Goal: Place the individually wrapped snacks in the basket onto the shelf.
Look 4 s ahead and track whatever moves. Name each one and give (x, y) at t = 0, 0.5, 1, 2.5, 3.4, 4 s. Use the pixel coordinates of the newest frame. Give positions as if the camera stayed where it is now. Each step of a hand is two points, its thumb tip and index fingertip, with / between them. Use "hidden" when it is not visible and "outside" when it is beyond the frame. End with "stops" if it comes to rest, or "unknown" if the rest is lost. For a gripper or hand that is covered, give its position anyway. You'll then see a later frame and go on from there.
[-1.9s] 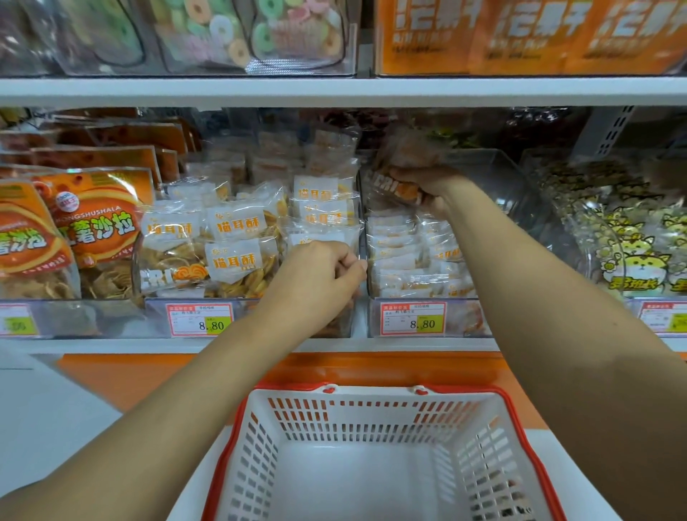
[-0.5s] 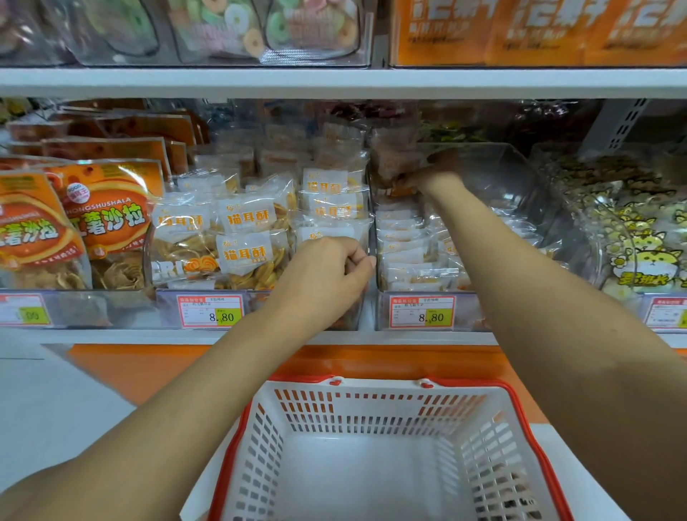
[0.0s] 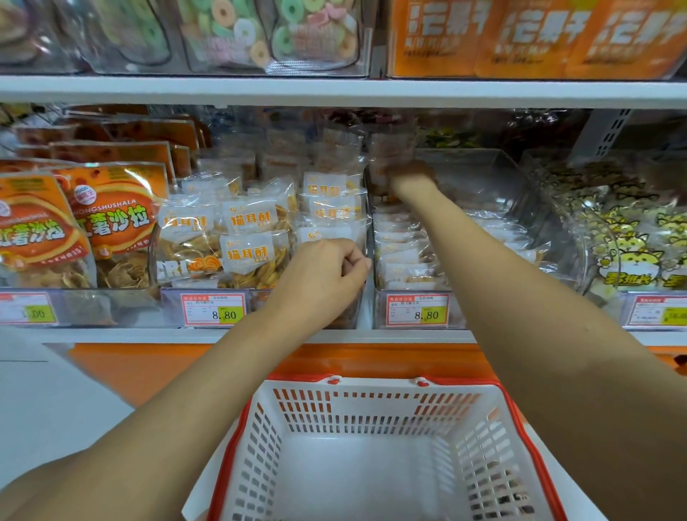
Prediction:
clear snack packet with white and orange label: hidden hidden hidden (406, 346) (397, 171) (390, 173)
left hand: (368, 255)/(363, 274) (375, 324)/(348, 353) (286, 487)/(273, 481) (377, 357)/(389, 330) (362, 255)/(379, 249) (366, 254)/(378, 245)
right hand: (382, 169)/(401, 168) (403, 201)/(423, 231) outside/(406, 504) (426, 348)/(429, 303) (395, 185)/(401, 181) (410, 182)/(410, 189)

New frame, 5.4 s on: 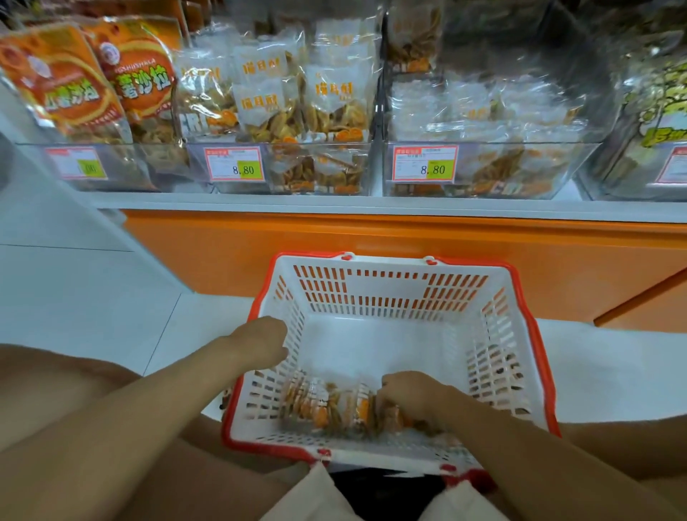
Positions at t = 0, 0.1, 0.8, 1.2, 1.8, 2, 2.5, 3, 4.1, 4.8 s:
clear snack packet with white and orange label: (393, 415) (391, 415) (367, 249) (385, 218) (461, 40) (427, 51) (418, 49) stops
clear snack packet with white and orange label: hidden hidden (363, 372) (363, 372) (363, 372) (363, 372) (363, 372) (363, 372) (368, 405) (345, 242)
left hand: (288, 347)/(276, 350) (287, 345)/(274, 352) (357, 264)/(350, 266) (379, 206)/(359, 197) (355, 111)/(363, 111) (359, 118)/(363, 127) (358, 112)/(360, 128) (351, 141)/(356, 138) (291, 321)/(273, 324) (338, 275)/(336, 282)
right hand: (392, 408)/(385, 409) (391, 411)/(385, 412) (381, 222)/(386, 238) (389, 224)/(380, 185) (451, 37)/(457, 37) (423, 46)/(443, 38) (414, 45)/(441, 31) (436, 25)/(460, 32) (377, 398)/(366, 385) (366, 251)/(353, 244)

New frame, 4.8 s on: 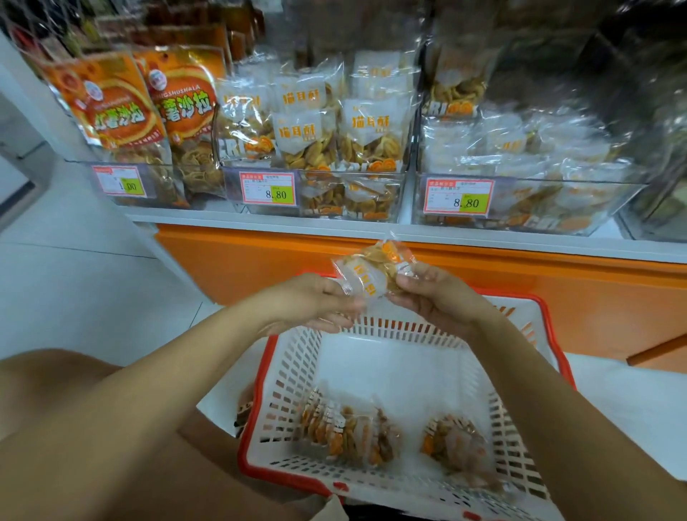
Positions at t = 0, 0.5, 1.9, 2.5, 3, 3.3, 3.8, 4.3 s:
clear snack packet with white and orange label: (375, 273) (405, 233) (452, 86) (448, 101) stops
clear snack packet with white and orange label: hidden hidden hidden hidden hidden (368, 432) (364, 435) (378, 331)
left hand: (365, 305)/(361, 309) (408, 226)/(396, 221) (405, 149)/(414, 148) (362, 265)/(339, 285) (297, 347)/(277, 353) (291, 346)/(273, 346) (298, 346)/(279, 345) (373, 339)/(359, 337)
right hand: (394, 281)/(380, 271) (403, 249)/(437, 253) (434, 76)/(468, 83) (384, 231)/(411, 238) (398, 401)/(401, 398) (378, 426)/(365, 409) (370, 425)/(371, 429) (375, 301)/(382, 309)

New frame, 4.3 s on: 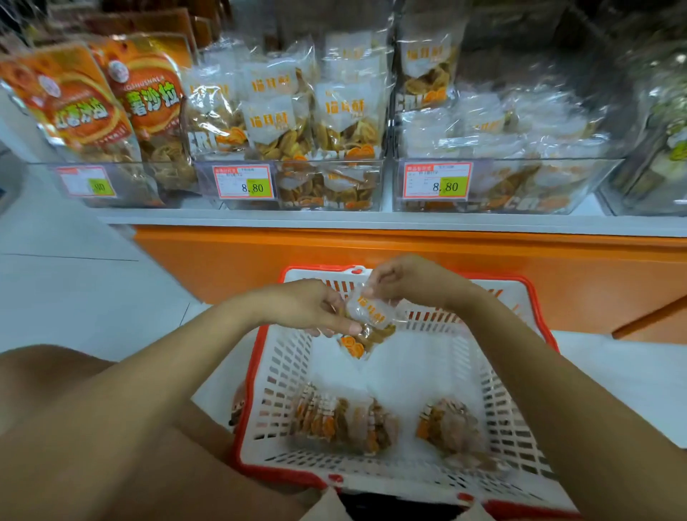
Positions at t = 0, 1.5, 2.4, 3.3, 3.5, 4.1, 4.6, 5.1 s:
clear snack packet with white and orange label: (366, 321) (427, 78) stops
clear snack packet with white and orange label: hidden hidden hidden (357, 420) (360, 421) (368, 293) (421, 242) (468, 118)
left hand: (361, 330)/(347, 328) (354, 149)/(351, 164) (298, 329)/(275, 338) (290, 341)/(270, 342) (290, 346)/(268, 349) (353, 309)/(338, 297) (397, 265)/(403, 247) (323, 148)/(328, 153)
right hand: (361, 292)/(369, 299) (436, 65)/(467, 69) (384, 328)/(367, 326) (376, 404)/(370, 392) (374, 413)/(373, 405) (380, 256)/(375, 267) (436, 175)/(415, 207) (477, 103)/(471, 118)

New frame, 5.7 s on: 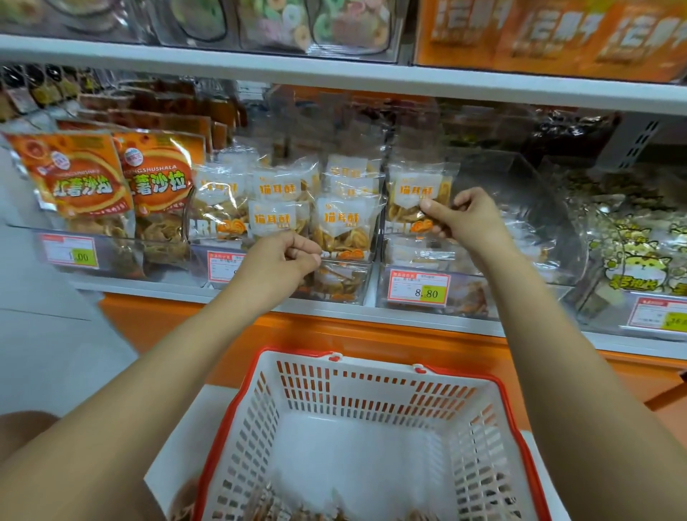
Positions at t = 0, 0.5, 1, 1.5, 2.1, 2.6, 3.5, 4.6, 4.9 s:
clear snack packet with white and orange label: outside outside outside outside outside (342, 471) (425, 298) (417, 229) (415, 231)
left hand: (316, 251)/(322, 250) (319, 276)/(317, 306) (254, 434)/(237, 399) (267, 432)/(231, 437) (262, 437)/(235, 432) (284, 444)/(267, 432) (350, 281)/(341, 285) (306, 266)/(303, 263) (320, 304)/(306, 324)
right hand: (421, 202)/(451, 202) (379, 241)/(419, 261) (351, 486)/(352, 457) outside/(358, 509) outside/(368, 517) (366, 459)/(358, 456) (437, 307)/(434, 317) (427, 233)/(442, 225) (416, 238)/(432, 257)

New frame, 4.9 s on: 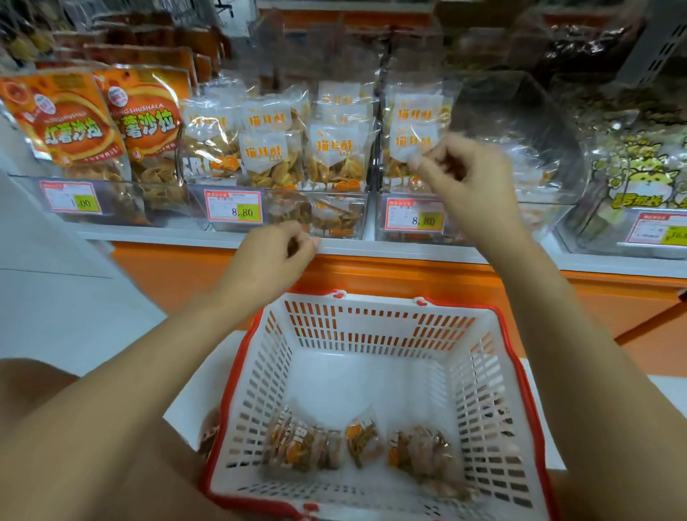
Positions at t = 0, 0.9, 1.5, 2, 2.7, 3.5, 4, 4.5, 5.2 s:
clear snack packet with white and orange label: (404, 449) (402, 458) (345, 396) (390, 298) (521, 120) (472, 98) (471, 83) hidden hidden
left hand: (318, 235)/(306, 254) (266, 355)/(247, 360) (310, 361)/(291, 347) (375, 313)/(383, 297) (375, 182)/(383, 186) (379, 179)/(379, 186) (376, 228)/(374, 234) (306, 358)/(289, 362) (273, 341)/(255, 347)
right hand: (411, 159)/(428, 178) (423, 460)/(414, 448) (357, 379)/(354, 377) (409, 234)/(398, 262) (515, 131)/(519, 147) (466, 70)/(464, 85) (501, 92)/(501, 121) (415, 358)/(416, 354) (425, 454)/(442, 449)

